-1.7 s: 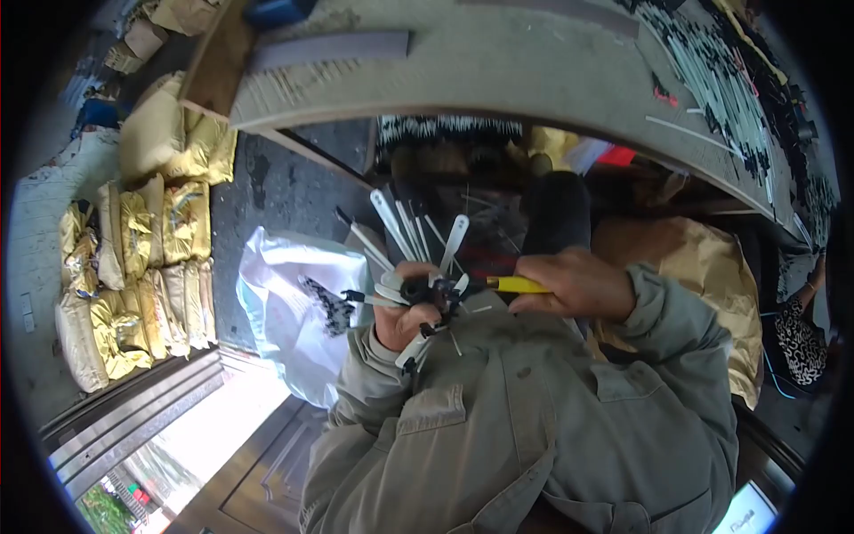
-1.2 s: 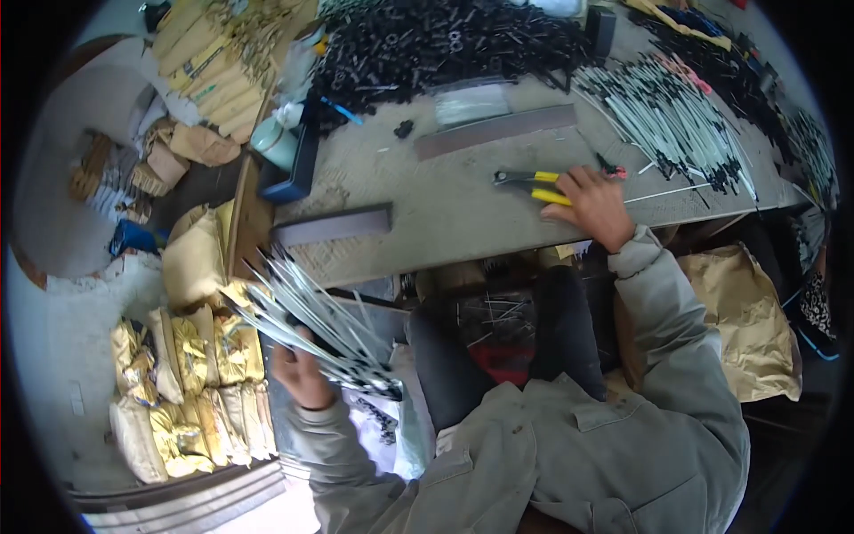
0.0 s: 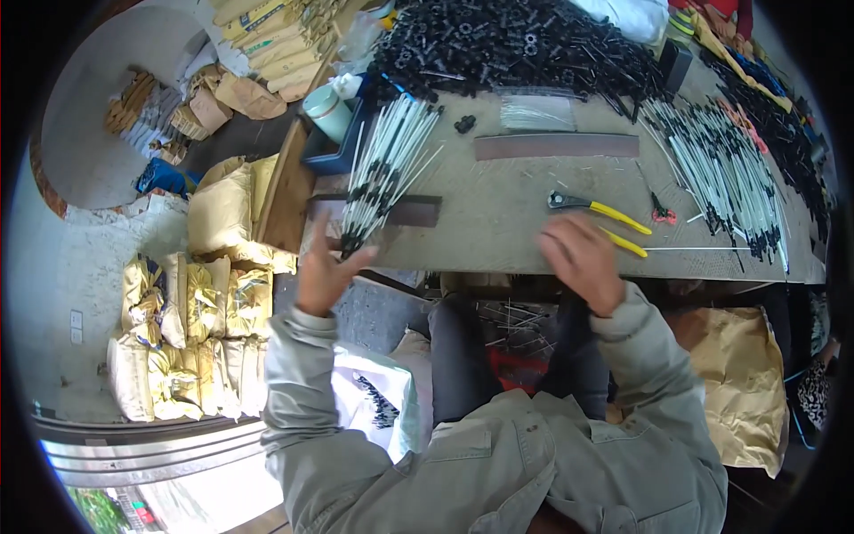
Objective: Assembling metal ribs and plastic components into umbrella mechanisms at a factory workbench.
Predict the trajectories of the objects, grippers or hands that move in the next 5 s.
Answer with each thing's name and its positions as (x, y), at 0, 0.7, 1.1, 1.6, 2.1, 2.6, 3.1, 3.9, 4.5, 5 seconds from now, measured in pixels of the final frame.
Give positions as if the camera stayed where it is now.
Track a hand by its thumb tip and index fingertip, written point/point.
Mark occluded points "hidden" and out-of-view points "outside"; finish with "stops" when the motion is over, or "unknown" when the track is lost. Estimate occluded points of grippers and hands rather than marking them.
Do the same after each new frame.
assembled umbrella rib frame: (383, 174) (376, 159) (372, 170) (364, 174) (374, 173) stops
flat brown bar: (378, 210) (406, 241) (405, 258) (423, 239) (453, 281) (504, 274) (446, 57) hidden hidden hidden
left hand: (368, 252)/(329, 215) (347, 217)/(328, 200) (336, 242)/(320, 229) (331, 248)/(318, 239) (447, 307)/(441, 278) (480, 279)/(524, 247) (507, 338)/(532, 316) (483, 367)/(487, 354) (482, 363)/(485, 354) (499, 352)/(500, 347)
right hand: (543, 244)/(552, 232) (458, 259)/(451, 224) (465, 277)/(456, 243) (504, 265)/(475, 247) (525, 303)/(511, 280) (580, 306)/(580, 284) (490, 45)/(492, 62) (362, 51)/(364, 45) (352, 59)/(356, 49) (531, 213)/(531, 210)

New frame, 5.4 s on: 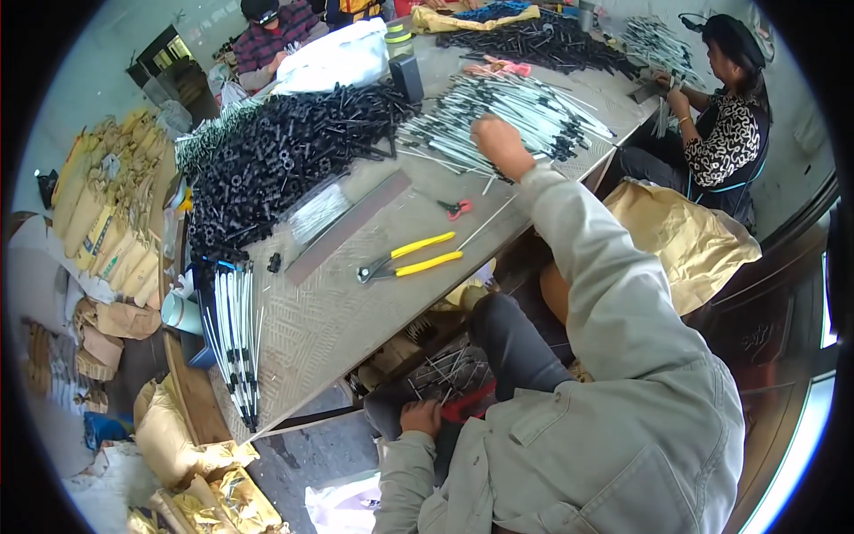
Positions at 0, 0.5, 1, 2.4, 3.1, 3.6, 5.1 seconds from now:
bunch of white black-tipped ribs: hidden (463, 115) (504, 292) (421, 370) (405, 390) (383, 382) (396, 398)
left hand: (441, 408)/(437, 403) (480, 411)/(476, 405) (421, 356)/(419, 335) (396, 362)/(391, 346) (378, 372)/(385, 356) (360, 366)/(366, 365) (343, 420)/(353, 399)
right hand: (469, 136)/(475, 132) (475, 110)/(475, 116) (518, 294)/(507, 308) (559, 154)/(556, 148) (482, 310)/(490, 302) (460, 356)/(449, 357) (455, 147)/(467, 145)

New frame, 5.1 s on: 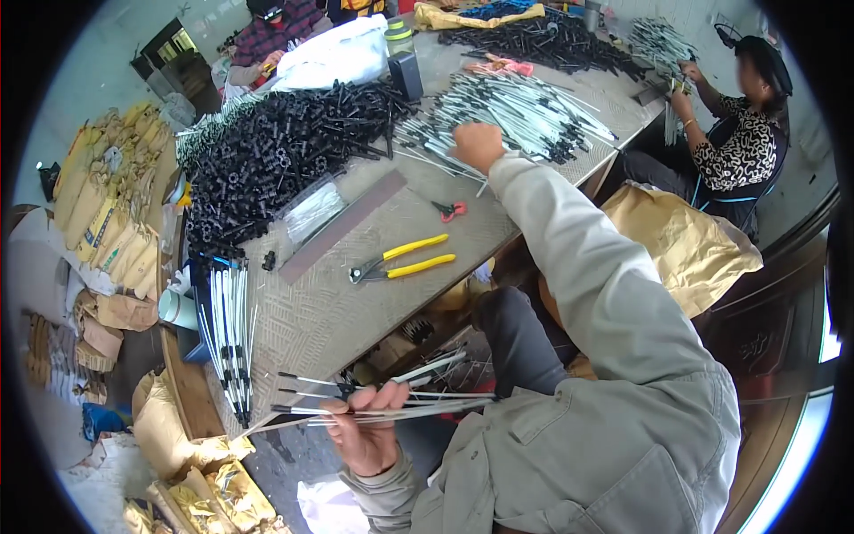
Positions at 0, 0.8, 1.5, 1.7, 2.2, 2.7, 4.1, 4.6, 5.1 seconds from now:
bunch of white black-tipped ribs: (380, 403) (405, 380) (445, 365) (444, 359) (403, 322) (416, 328) (379, 390) (391, 391) (373, 373)
left hand: (327, 423)/(337, 402) (380, 363)/(386, 349) (438, 349)/(460, 338) (432, 338)/(446, 320) (366, 306)/(367, 282) (390, 310)/(404, 296) (350, 366)/(364, 357) (358, 375)/(367, 353) (350, 360)/(353, 346)
right hand: (451, 146)/(463, 145) (466, 157)/(473, 161) (523, 46)/(517, 52) (645, 115)/(629, 116) (573, 295)/(569, 299) (470, 339)/(476, 335) (409, 249)/(415, 238) (542, 227)/(552, 224) (457, 387)/(456, 381)

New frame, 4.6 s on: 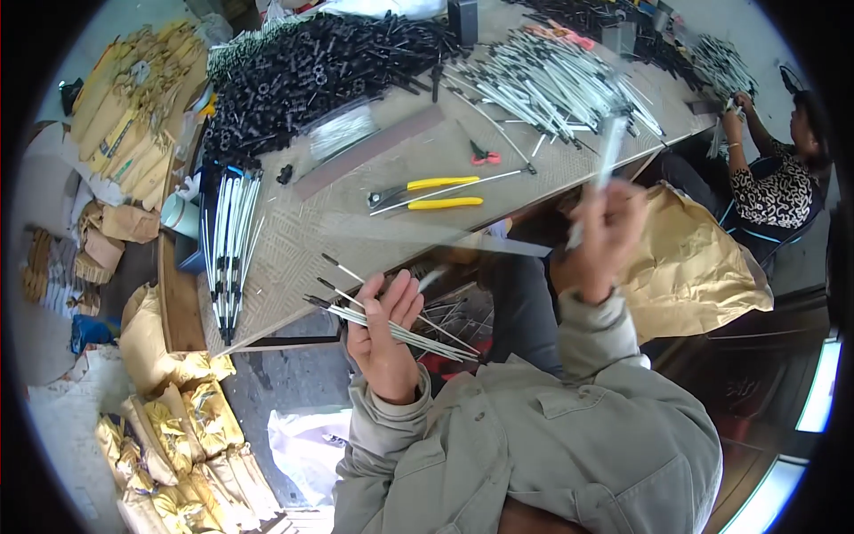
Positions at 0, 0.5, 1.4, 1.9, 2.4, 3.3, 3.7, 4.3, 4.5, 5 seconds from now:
bunch of white black-tipped ribs: (390, 327) (373, 305) (403, 323) (361, 307) (380, 330) (377, 369) (393, 341) (405, 292) (408, 299) (429, 330)
left hand: (358, 303)/(372, 282) (353, 285)/(358, 272) (363, 303)/(385, 287) (331, 284)/(340, 264) (339, 314)/(351, 291) (347, 414)/(361, 394) (384, 328)/(407, 327) (380, 262)/(397, 243) (381, 273)/(391, 260) (411, 324)/(428, 312)
right hand: (584, 193)/(595, 192) (457, 338)/(458, 331) (508, 128)/(513, 134) (458, 274)/(464, 269) (484, 282)/(488, 278) (499, 103)/(507, 102) (511, 84)/(516, 87) (504, 286)/(496, 282) (481, 294)/(474, 297) (523, 99)/(531, 99)

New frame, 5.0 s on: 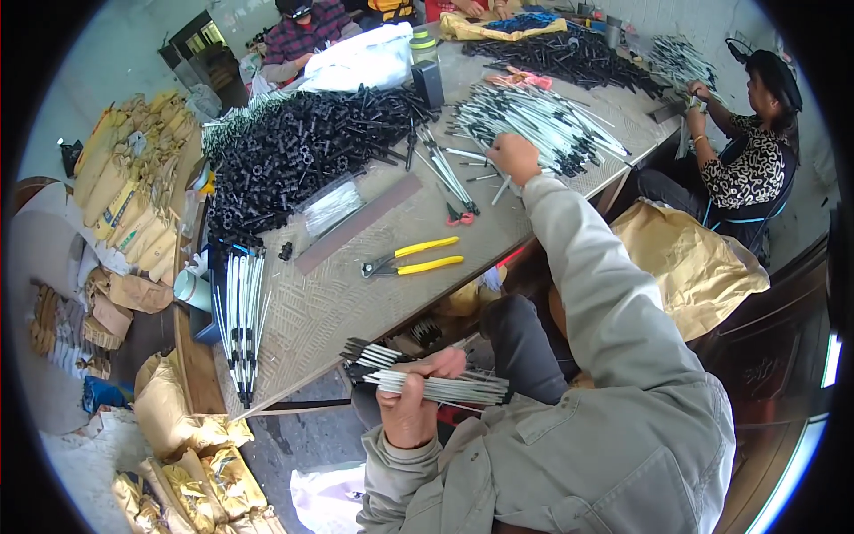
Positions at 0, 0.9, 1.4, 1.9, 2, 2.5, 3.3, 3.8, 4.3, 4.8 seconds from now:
bunch of white black-tipped ribs: (424, 378) (373, 361) (369, 378) (370, 394) (377, 398) (376, 390) (386, 384) (385, 384) (398, 383) (396, 367)
single white folding umbrella rib: hidden hidden hidden hidden hidden hidden (457, 184) (460, 148) (465, 80) (496, 93)
left hand: (407, 374)/(422, 363) (352, 345)/(355, 322) (324, 368)/(323, 353) (352, 416)/(345, 391) (385, 415)/(380, 392) (400, 388)/(401, 371) (407, 379)/(409, 362) (402, 376)/(399, 357) (409, 374)/(410, 356) (418, 366)/(422, 350)
right hand: (490, 153)/(498, 152) (454, 317)/(454, 308) (441, 216)/(444, 218) (443, 171)/(456, 166) (447, 166)/(461, 161) (471, 156)/(478, 159) (453, 177)/(461, 170) (468, 139)/(473, 140) (477, 91)/(463, 107) (488, 101)/(494, 109)

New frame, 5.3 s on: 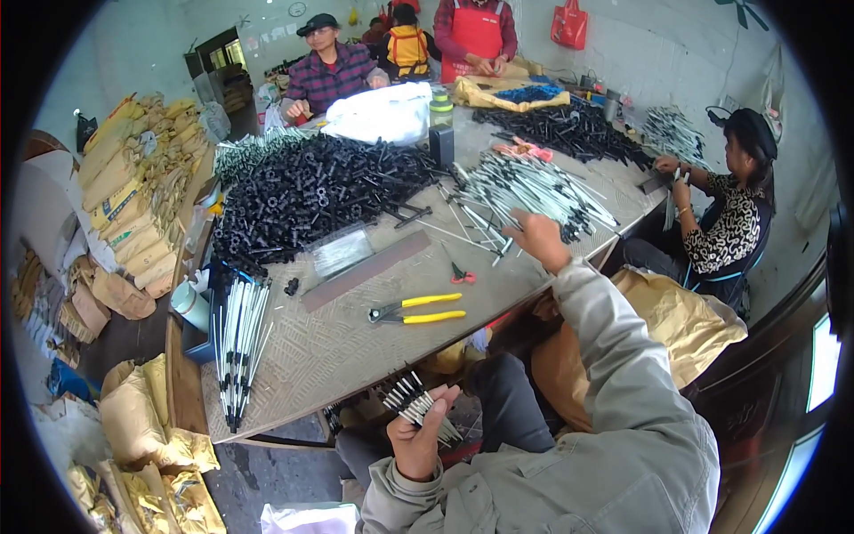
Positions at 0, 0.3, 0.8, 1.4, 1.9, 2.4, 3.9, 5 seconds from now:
bunch of white black-tipped ribs: (418, 406) (415, 406) (420, 401) (467, 424) (458, 385) (482, 445) (379, 381) (394, 384)
left hand: (439, 404)/(441, 388) (434, 401)/(437, 386) (444, 403)/(449, 387) (495, 442)/(509, 421) (488, 417)/(492, 391) (488, 487)/(503, 458) (410, 401)/(416, 386) (415, 406)/(418, 389)
right hand: (505, 228)/(514, 220) (490, 218)/(492, 203) (475, 251)/(465, 243) (480, 386)/(435, 417) (438, 449)/(411, 452) (426, 463)/(382, 436) (392, 316)/(388, 292) (370, 382)/(344, 370)

